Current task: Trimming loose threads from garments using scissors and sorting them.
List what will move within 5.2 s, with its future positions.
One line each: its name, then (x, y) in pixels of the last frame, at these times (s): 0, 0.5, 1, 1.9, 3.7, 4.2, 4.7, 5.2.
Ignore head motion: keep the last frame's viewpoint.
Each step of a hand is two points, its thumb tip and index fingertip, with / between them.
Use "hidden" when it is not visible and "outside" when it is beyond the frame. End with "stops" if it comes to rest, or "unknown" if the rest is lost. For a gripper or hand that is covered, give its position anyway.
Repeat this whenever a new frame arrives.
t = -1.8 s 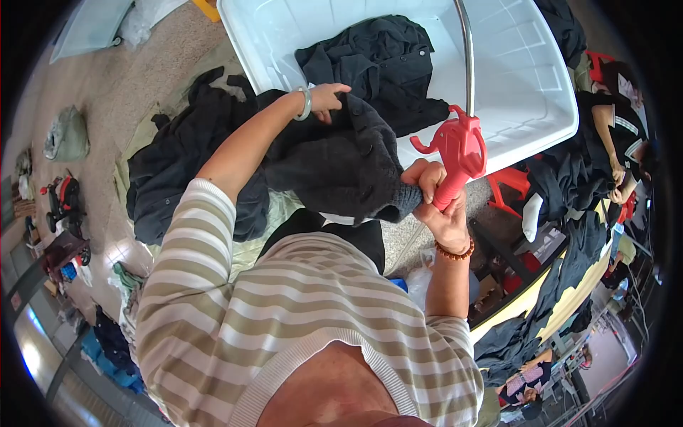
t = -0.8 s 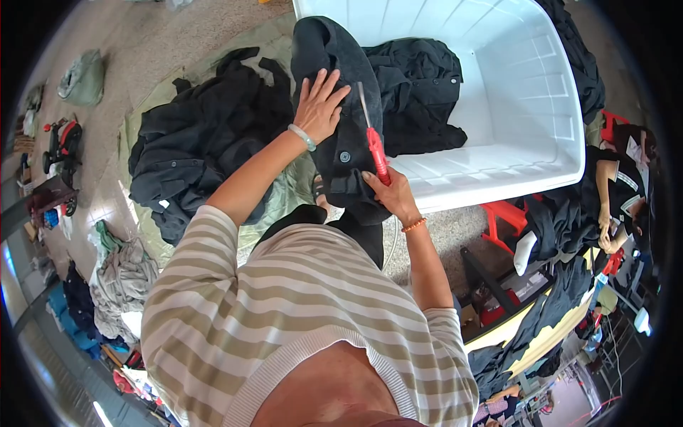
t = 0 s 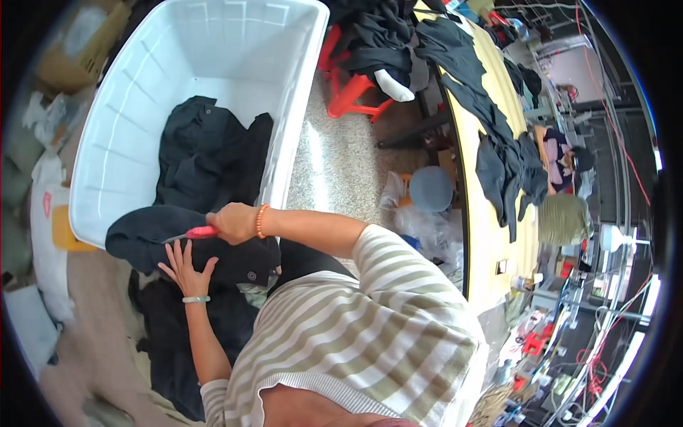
red air blow gun with metal nozzle: (200, 232) (275, 248) (302, 264) (259, 221) (587, 86) (316, 83) (324, 83) (307, 83)
black buttoned garment: (187, 246) (183, 243) (192, 257) (184, 248) (506, 95) hidden hidden hidden
black buttoned garment: hidden hidden hidden hidden (192, 179) (192, 179) (190, 178) (177, 148)
left hand: (210, 259)/(187, 241) (220, 262)/(217, 244) (248, 267)/(229, 249) (228, 272)/(220, 260) (215, 209)/(211, 209) (191, 195)/(181, 202) (200, 184)/(188, 187) (185, 165)/(185, 159)
right hand: (222, 235)/(219, 226) (294, 257)/(291, 243) (318, 267)/(311, 254) (270, 221)/(267, 210) (544, 71)/(543, 69) (301, 100)/(315, 87) (311, 98)/(330, 73) (294, 100)/(304, 89)

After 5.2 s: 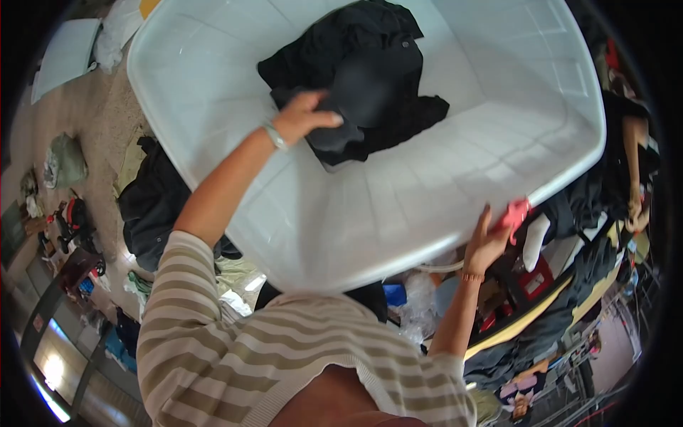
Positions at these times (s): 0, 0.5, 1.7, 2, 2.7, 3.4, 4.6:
red air blow gun with metal nozzle: (515, 215) (419, 204) (303, 241) (332, 192) (371, 203) (400, 216) (325, 297)
black buttoned garment: (347, 96) (203, 252) (258, 229) (274, 234) (301, 231) (295, 228) (275, 223)
left hand: (334, 120)/(342, 104) (110, 279)/(103, 253) (238, 209)/(236, 191) (258, 242)/(255, 231) (314, 162)/(295, 149) (328, 190)/(336, 198) (256, 230)/(248, 196)
right hand: (490, 208)/(507, 207) (381, 227)/(411, 222) (318, 250)/(334, 236) (348, 209)/(363, 190) (384, 216)/(397, 204) (413, 232)/(417, 212) (328, 314)/(340, 301)

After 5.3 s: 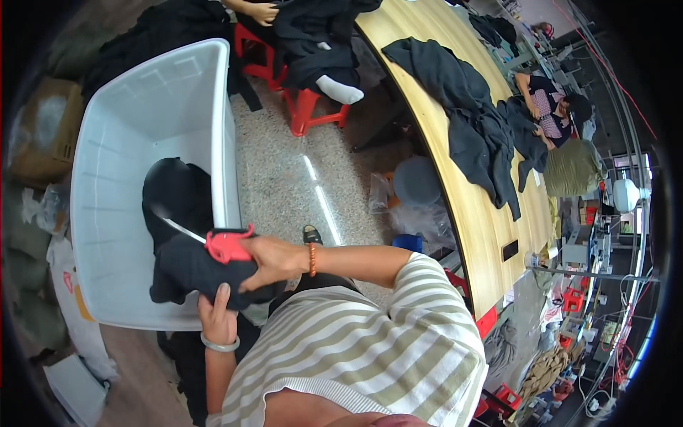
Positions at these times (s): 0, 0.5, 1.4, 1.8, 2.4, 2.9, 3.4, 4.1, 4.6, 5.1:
red air blow gun with metal nozzle: (227, 246) (568, 45) (213, 127) (221, 118) (203, 134) (272, 137) (303, 154) (246, 162) (448, 6) outside
black buttoned garment: (208, 272) (444, 63) hidden hidden hidden hidden hidden hidden hidden hidden
black buttoned garment: (179, 197) (179, 197) (179, 197) (188, 204) (161, 198) (199, 200) (231, 207) (246, 189) (337, 68) (456, 27)
left hand: (221, 288)/(215, 272) (314, 224)/(311, 209) (186, 210)/(184, 214) (193, 195)/(185, 198) (188, 188)/(193, 193) (270, 191)/(269, 200) (317, 193)/(311, 209) (413, 191)/(420, 190) (230, 216)/(241, 208) (288, 186)/(286, 178)
right hand: (248, 291)/(239, 259) (537, 50)/(537, 50) (213, 129)/(208, 130) (220, 123)/(223, 124) (204, 138)/(203, 133) (283, 137)/(282, 129) (313, 147)/(308, 137) (260, 185)/(267, 184) (427, 39)/(420, 25) (492, 3)/outside

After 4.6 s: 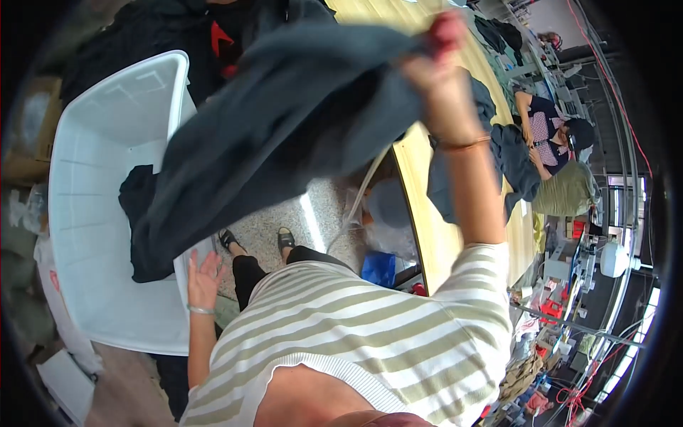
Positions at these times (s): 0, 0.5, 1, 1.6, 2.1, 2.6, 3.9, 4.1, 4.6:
red air blow gun with metal nozzle: (446, 34) (533, 22) (206, 106) (180, 115) (179, 111) (186, 108) (189, 114) (187, 112) (182, 103)
black buttoned garment: (283, 123) (456, 45) hidden hidden hidden hidden hidden hidden hidden
bunch of black buttoned garments: (137, 197) (137, 197) (137, 197) (137, 197) (139, 225) (131, 227) (177, 206) (151, 209) (135, 217)
left hand: (188, 262)/(200, 250) (240, 239)/(241, 225) (148, 244)/(153, 245) (177, 224)/(163, 206) (184, 210)/(181, 207) (173, 228)/(168, 229) (179, 227)/(183, 216) (176, 221)/(180, 217) (173, 232)/(173, 247)
right hand: (407, 80)/(401, 60) (508, 24)/(514, 16) (209, 118)/(208, 114) (179, 122)/(181, 117) (182, 118)/(186, 114) (186, 115)/(191, 113) (188, 122)/(188, 118) (187, 119)/(188, 115) (187, 110)/(191, 105)

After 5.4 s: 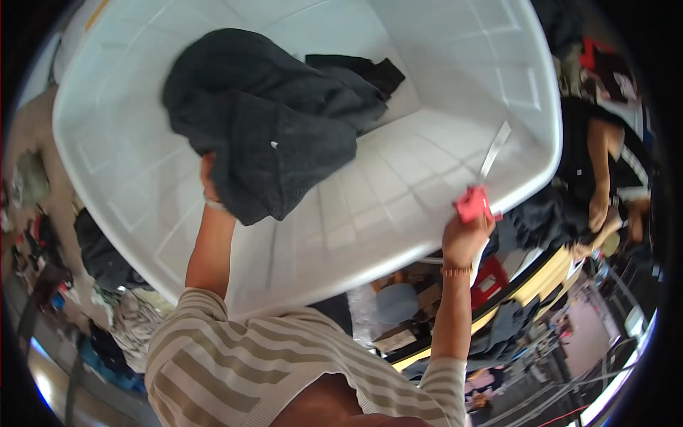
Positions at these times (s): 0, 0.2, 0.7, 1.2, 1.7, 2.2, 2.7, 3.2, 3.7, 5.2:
red air blow gun with metal nozzle: (473, 204) (461, 188) (393, 339) (337, 395) (307, 404) (310, 401) (330, 398) (354, 386) (358, 398) (360, 401)
bunch of black buttoned garments: (272, 117) (186, 128) outside outside outside outside (390, 403) (390, 364) (393, 384) (386, 378)
left hand: (210, 151)/(233, 134) (193, 175)/(229, 152) (499, 369)/(496, 370) outside outside outside (425, 420)/(424, 416) (412, 368)/(429, 359) (416, 383)/(424, 389) (379, 397)/(386, 409)
right hand: (464, 205)/(465, 190) (454, 206)/(455, 195) (378, 347)/(382, 344) (329, 393)/(332, 392) (303, 403)/(304, 401) (306, 401)/(304, 399) (328, 397)/(324, 395) (348, 385)/(346, 384) (356, 396)/(352, 396) (358, 399)/(361, 395)

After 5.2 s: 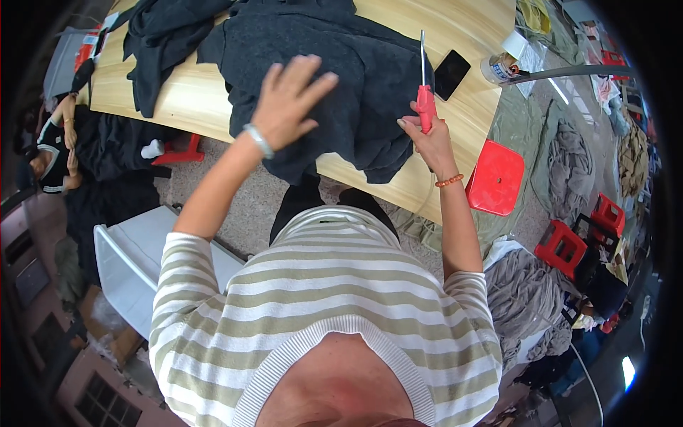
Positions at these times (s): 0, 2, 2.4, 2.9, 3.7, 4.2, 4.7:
red air blow gun with metal nozzle: (426, 106) (440, 93) (379, 132) (337, 134) (385, 176) (392, 194) (384, 190)
bunch of black buttoned garments: (326, 91) (264, 66) (287, 80) (281, 79) (296, 104) (306, 109) (303, 109)
right hand: (401, 124)/(411, 107) (411, 125)/(427, 114) (382, 147)/(388, 144) (342, 140)/(347, 129) (393, 188)/(397, 175) (398, 201)/(399, 190) (393, 200)/(393, 187)

